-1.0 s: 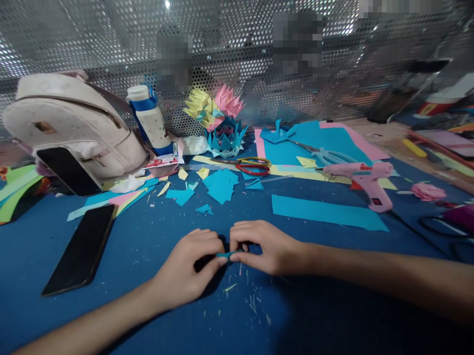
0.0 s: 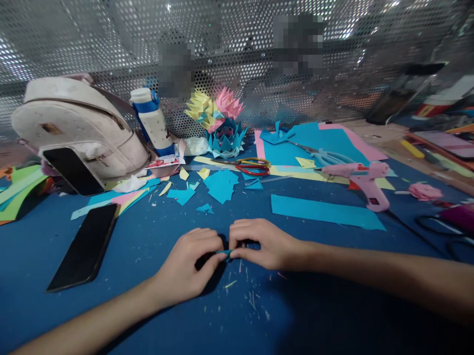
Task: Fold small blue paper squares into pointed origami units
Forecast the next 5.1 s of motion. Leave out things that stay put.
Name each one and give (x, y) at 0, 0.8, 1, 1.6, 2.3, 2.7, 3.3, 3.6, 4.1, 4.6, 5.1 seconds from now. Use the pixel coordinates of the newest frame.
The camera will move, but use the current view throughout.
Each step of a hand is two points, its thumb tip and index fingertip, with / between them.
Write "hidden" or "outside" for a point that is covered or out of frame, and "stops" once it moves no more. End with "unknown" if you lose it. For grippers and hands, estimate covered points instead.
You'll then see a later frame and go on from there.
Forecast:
small folded blue paper unit: (226, 253) (189, 202) (189, 200) hidden hidden hidden (187, 202) stops
small blue paper square: (221, 184) (221, 184) (221, 184) (221, 184) (223, 188) (225, 190) (224, 247) stops
left hand: (227, 251)/(222, 266) (186, 204)/(183, 210) (184, 204)/(187, 198) (209, 187)/(207, 179) unknown
right hand: (230, 255)/(238, 256) (236, 242)/(229, 251) (237, 244)/(229, 253) (238, 247)/(229, 257) (240, 248)/(231, 260) (237, 227)/(235, 237) (236, 239)/(234, 239) (236, 239)/(230, 245) (238, 243)/(229, 251) stops

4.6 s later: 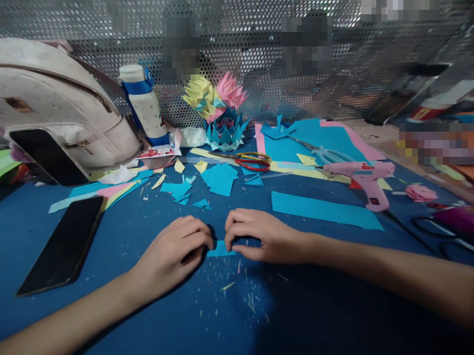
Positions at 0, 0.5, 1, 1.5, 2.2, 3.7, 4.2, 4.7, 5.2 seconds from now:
small blue paper square: (221, 248) (223, 248) (223, 248) (224, 247) (221, 247) (224, 243) (224, 248) (224, 256) (232, 245)
left hand: (204, 242)/(215, 252) (210, 249)/(215, 251) (211, 247)/(220, 253) (220, 267)/(221, 258) (221, 279)/(220, 254) (218, 269)/(238, 254) (218, 253)/(223, 240) (214, 246)/(222, 254) (226, 240)/(221, 250)
right hand: (235, 246)/(228, 251) (235, 245)/(228, 251) (235, 245)/(227, 251) (235, 245)/(228, 251) (234, 245)/(228, 251) (234, 231)/(224, 233) (231, 243)/(222, 236) (226, 254)/(225, 241) (229, 248)/(238, 244)

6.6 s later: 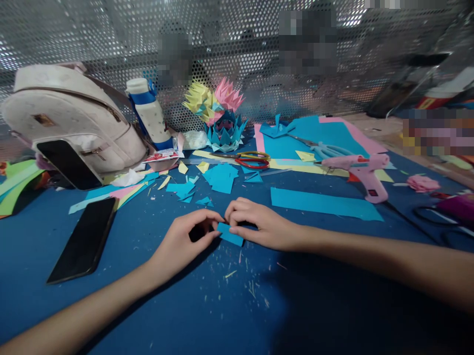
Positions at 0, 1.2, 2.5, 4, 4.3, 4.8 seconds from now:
left hand: (220, 230)/(224, 224) (220, 239)/(224, 232) (219, 238)/(220, 240) (227, 256)/(231, 247) stops
right hand: (229, 230)/(234, 236) (233, 239)/(232, 239) (234, 236)/(237, 239) (236, 240)/(237, 238) (231, 242)/(216, 231) (230, 243)/(230, 231)

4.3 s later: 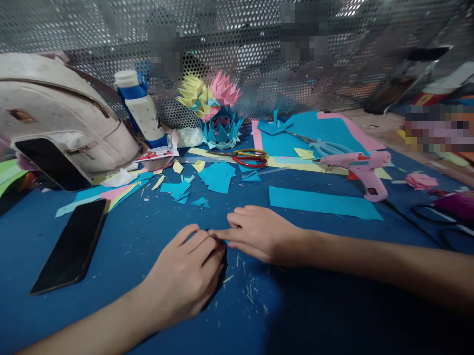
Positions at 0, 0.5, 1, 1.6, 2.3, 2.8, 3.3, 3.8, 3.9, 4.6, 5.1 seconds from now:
small blue paper square: (224, 238) (222, 237) (229, 238) (228, 238) (227, 246) (221, 249) (220, 249) (220, 241) (221, 242) (225, 245) (225, 247)
left hand: (221, 261)/(230, 249) (221, 261)/(227, 252) (219, 259)/(228, 244) (221, 248)/(222, 237) (218, 240)/(221, 236) (214, 238)/(217, 230) (218, 249)/(225, 225) (213, 235)/(216, 227) (213, 236)/(216, 231) (209, 251)/(225, 250) (211, 253)/(226, 251)
right hand: (228, 245)/(213, 233) (228, 246)/(227, 233) (232, 244)/(243, 239) (227, 251)/(232, 230) (232, 243)/(234, 242) (231, 249)/(240, 252) (231, 245)/(251, 245) (232, 238)/(234, 234) (233, 234)/(229, 232) (235, 234)/(227, 244) (231, 243)/(224, 244)

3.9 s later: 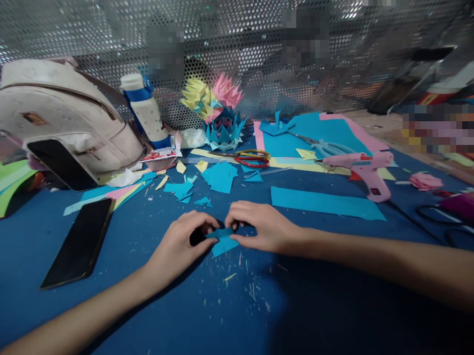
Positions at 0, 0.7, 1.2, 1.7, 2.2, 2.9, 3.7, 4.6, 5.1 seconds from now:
left hand: (216, 235)/(219, 230) (212, 249)/(228, 248) (214, 251)/(229, 250) (212, 255)/(225, 252) (213, 256)/(225, 253) (218, 255)/(228, 250) (219, 254)/(228, 251) (221, 258)/(226, 252) (217, 260)/(227, 251)
right hand: (235, 233)/(231, 231) (237, 233)/(229, 243) (233, 242)/(226, 243) (233, 243)/(226, 243) (233, 242)/(227, 245) (234, 240)/(229, 245) (232, 248)/(227, 243) (232, 255)/(233, 240) (231, 263)/(220, 242)

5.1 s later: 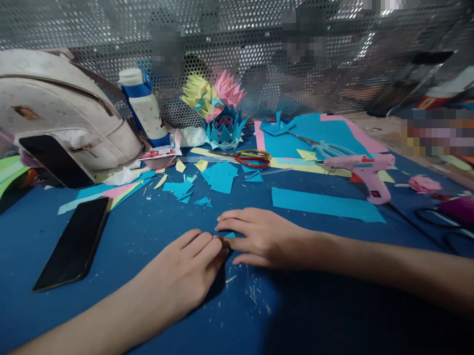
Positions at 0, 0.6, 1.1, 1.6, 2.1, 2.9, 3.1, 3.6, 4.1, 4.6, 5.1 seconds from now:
small blue paper square: (229, 239) (227, 239) (229, 243) (231, 243) (227, 245) (226, 243) (225, 244) (226, 242) (227, 236) (228, 245) (230, 249)
left hand: (217, 262)/(227, 253) (217, 264)/(221, 257) (220, 262)/(231, 254) (216, 266)/(230, 254) (215, 272)/(226, 253) (218, 248)/(220, 240) (214, 244)/(219, 240) (219, 232)/(212, 240) (219, 234)/(209, 244) (217, 241)/(220, 245) (215, 245)/(228, 250)
right hand: (232, 266)/(220, 243) (226, 271)/(218, 248) (237, 240)/(232, 239) (237, 237)/(230, 238) (237, 242)/(227, 238) (231, 251)/(221, 235) (234, 237)/(223, 235) (230, 242)/(221, 233) (232, 225)/(225, 224) (234, 230)/(230, 236) (240, 238)/(229, 248)

